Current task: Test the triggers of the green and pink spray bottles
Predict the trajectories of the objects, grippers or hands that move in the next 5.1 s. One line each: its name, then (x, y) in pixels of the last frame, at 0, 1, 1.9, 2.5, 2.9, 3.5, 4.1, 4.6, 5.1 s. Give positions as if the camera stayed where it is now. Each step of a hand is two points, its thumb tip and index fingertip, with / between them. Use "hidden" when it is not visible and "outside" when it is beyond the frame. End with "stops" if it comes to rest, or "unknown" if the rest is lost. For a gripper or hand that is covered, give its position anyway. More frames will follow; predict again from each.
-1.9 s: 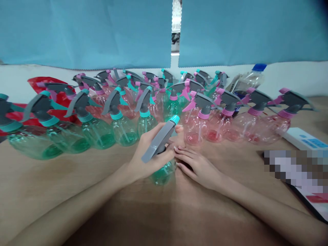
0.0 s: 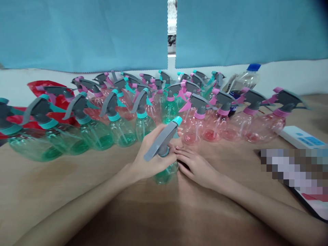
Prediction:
left hand: (172, 151)/(178, 134) (169, 149)/(176, 134) (170, 149)/(180, 129) (173, 150)/(180, 131) (171, 150)/(177, 137) (173, 150)/(171, 138) (168, 151)/(176, 130) stops
right hand: (178, 164)/(169, 157) (177, 164)/(169, 157) (178, 164)/(170, 156) (185, 164)/(176, 155) stops

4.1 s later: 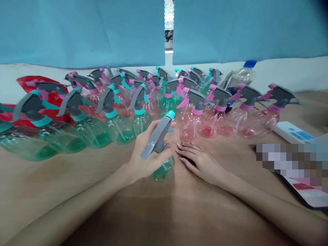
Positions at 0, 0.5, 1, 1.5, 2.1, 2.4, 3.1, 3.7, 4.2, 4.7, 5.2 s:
green spray bottle: (160, 151) (160, 151) (160, 151) (160, 152) (160, 152) (160, 152) (161, 153) (165, 127) (166, 117) stops
left hand: (166, 146)/(174, 126) (166, 146)/(174, 126) (166, 147)/(173, 128) (166, 148)/(171, 138) (168, 146)/(173, 136) (168, 145)/(173, 126) (180, 146)/(172, 119) (145, 159)/(149, 149) (146, 162)/(151, 154) (148, 160)/(153, 154) (162, 156)/(169, 155)
right hand: (183, 160)/(174, 152) (183, 160)/(174, 152) (183, 160)/(175, 152) (183, 160)/(175, 152) (183, 160)/(175, 152) (182, 164)/(174, 154) (154, 176)/(162, 147) (161, 143)/(169, 125) (163, 132)/(172, 117) (178, 137)/(180, 123) (188, 125)/(202, 105)

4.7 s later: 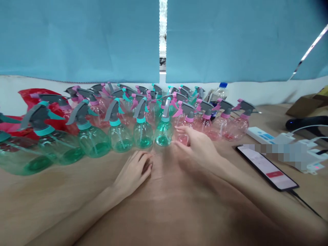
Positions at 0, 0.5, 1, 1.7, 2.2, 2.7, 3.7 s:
pink spray bottle: (187, 124) (186, 124) (187, 134) (156, 160) (152, 159) stops
left hand: (149, 164)/(154, 159) (163, 158)/(169, 157) (190, 138)/(181, 119) (163, 144)/(168, 133) (157, 147)/(161, 143) (159, 146)/(161, 144) (160, 147)/(167, 136)
right hand: (176, 140)/(177, 128) (184, 131)/(193, 115) (185, 143)/(192, 128) (178, 174)/(175, 154) (174, 175)/(169, 155) (174, 169)/(169, 156) (175, 167)/(169, 156)

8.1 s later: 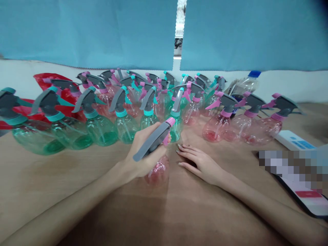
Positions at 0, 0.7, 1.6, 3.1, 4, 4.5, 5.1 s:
left hand: (163, 146)/(167, 144) (161, 147)/(175, 133) (163, 148)/(174, 134) (164, 148)/(167, 144) (163, 149)/(175, 134) (163, 149)/(175, 135) (166, 147)/(167, 143)

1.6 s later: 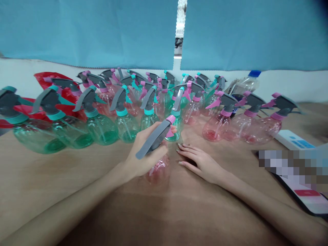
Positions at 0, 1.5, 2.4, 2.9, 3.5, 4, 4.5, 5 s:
left hand: (164, 147)/(175, 133) (164, 147)/(168, 143) (163, 148)/(176, 133) (164, 148)/(175, 134) (167, 146)/(167, 142) (167, 146)/(175, 133) (166, 146)/(169, 141) (174, 142)/(176, 131)

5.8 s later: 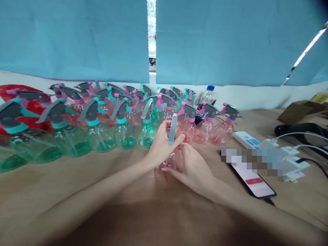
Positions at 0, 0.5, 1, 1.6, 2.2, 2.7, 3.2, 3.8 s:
pink spray bottle: (170, 146) (170, 133) (170, 127) (168, 125) stops
pink spray bottle: (188, 125) (188, 125) (188, 125) (188, 125) (188, 125) (189, 125) (194, 141) (165, 168)
left hand: (182, 135)/(177, 128) (165, 150)/(161, 131) (158, 168)/(162, 162) (159, 165)/(161, 162) (171, 163)/(171, 161) (176, 164)/(177, 162) (175, 159)/(174, 154) (176, 165)/(165, 139)
right hand: (164, 167)/(172, 148) (167, 146)/(172, 131) (168, 138)/(175, 125) (165, 134)/(175, 123) (192, 131)/(197, 122) (184, 127)/(188, 119) (188, 149)/(195, 141) (156, 200)/(160, 165)

